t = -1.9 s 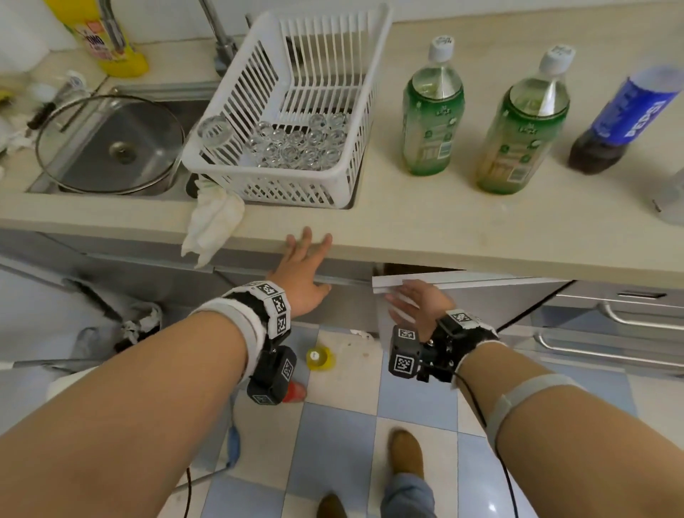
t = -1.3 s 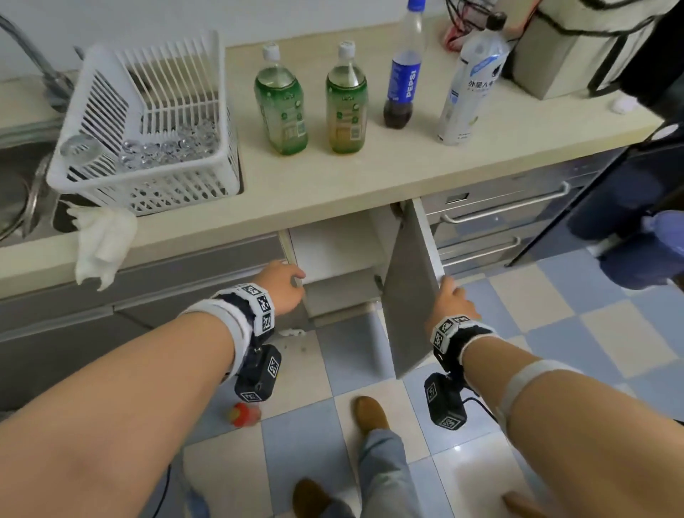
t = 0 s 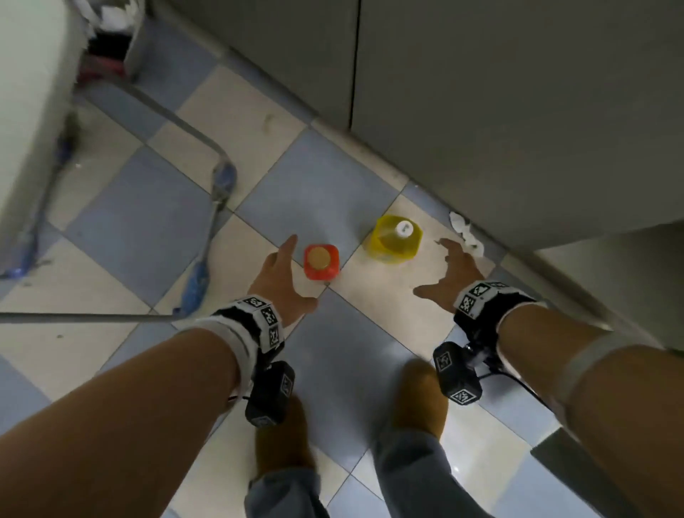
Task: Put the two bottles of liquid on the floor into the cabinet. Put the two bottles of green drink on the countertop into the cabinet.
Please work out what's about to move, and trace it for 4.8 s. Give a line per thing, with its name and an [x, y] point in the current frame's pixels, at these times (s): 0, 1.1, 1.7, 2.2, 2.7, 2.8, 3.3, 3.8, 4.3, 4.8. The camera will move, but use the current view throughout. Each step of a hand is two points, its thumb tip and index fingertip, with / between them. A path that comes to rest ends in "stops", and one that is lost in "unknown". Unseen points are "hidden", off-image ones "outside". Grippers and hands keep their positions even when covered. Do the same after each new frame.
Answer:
red bottle with gold cap: [321, 262] outside outside outside outside outside hidden hidden hidden hidden
left hand: [315, 303]/[292, 237] outside outside outside outside outside unknown
right hand: [413, 292]/[440, 242] outside outside outside outside outside unknown

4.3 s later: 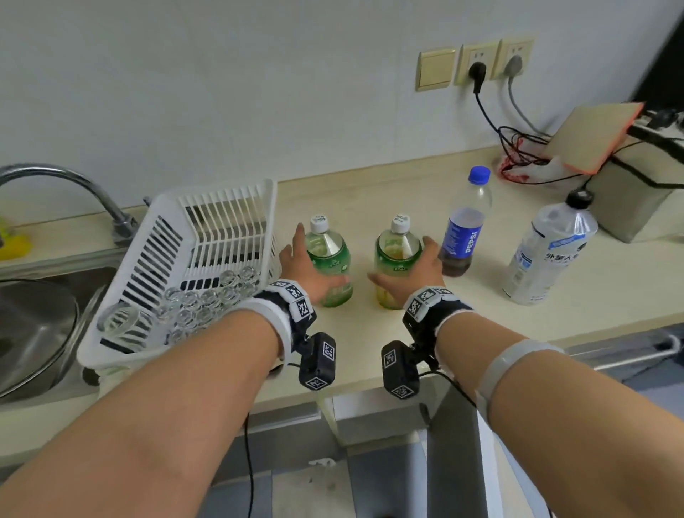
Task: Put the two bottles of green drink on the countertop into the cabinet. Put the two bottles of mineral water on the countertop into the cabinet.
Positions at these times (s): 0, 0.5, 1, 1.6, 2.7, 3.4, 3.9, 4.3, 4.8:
green tea bottle: [328, 264] [356, 299] [384, 444] [374, 440] [388, 363] [385, 370] [382, 377] stops
green tea bottle with amber drink: [397, 263] [419, 305] [445, 490] [440, 462] [421, 363] [418, 369] [414, 374] stops
Pepsi bottle with blue cap: [465, 225] [465, 225] [465, 225] [465, 225] [465, 225] [465, 225] [465, 225] [455, 224] [483, 233]
white-labelled water bottle with black cap: [548, 249] [548, 249] [548, 249] [548, 249] [548, 249] [548, 249] [548, 249] [541, 249] [531, 275]
left hand: [350, 279]/[300, 228] [363, 329]/[331, 274] outside/[372, 434] [382, 482]/[364, 425] [390, 387]/[370, 354] [400, 450]/[410, 437] [465, 306]/[450, 258] [485, 244]/[453, 198] [504, 248]/[478, 219]
right hand: [372, 275]/[423, 241] [382, 327]/[426, 303] outside/[454, 514] [412, 484]/[450, 460] [413, 387]/[439, 369] [472, 468]/[466, 461] [535, 331]/[574, 302] [526, 257]/[568, 241] [512, 278]/[556, 269]

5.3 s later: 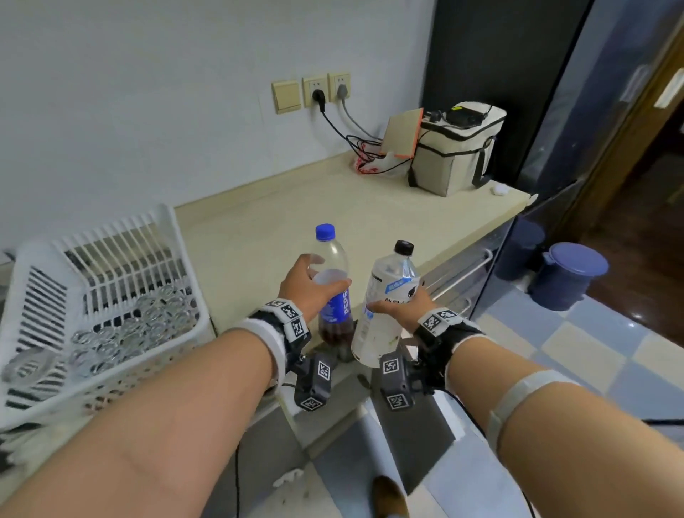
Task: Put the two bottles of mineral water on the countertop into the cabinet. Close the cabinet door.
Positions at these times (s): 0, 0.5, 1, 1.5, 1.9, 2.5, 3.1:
Pepsi bottle with blue cap: [331, 290] [324, 398] [300, 369] [282, 341] [289, 352] [283, 343] hidden
white-labelled water bottle with black cap: [385, 304] [387, 388] [352, 370] [335, 361] [330, 365] [297, 363] [289, 385]
left hand: [349, 278]/[326, 262] [339, 413]/[320, 381] [312, 373]/[291, 364] [297, 344]/[271, 341] [299, 371]/[286, 364] [301, 436]/[299, 434] [309, 452]/[313, 451]
right hand: [364, 308]/[383, 298] [362, 404]/[394, 384] [339, 390]/[353, 364] [327, 382]/[335, 358] [325, 384]/[332, 359] [292, 383]/[307, 364] [337, 428]/[338, 425]

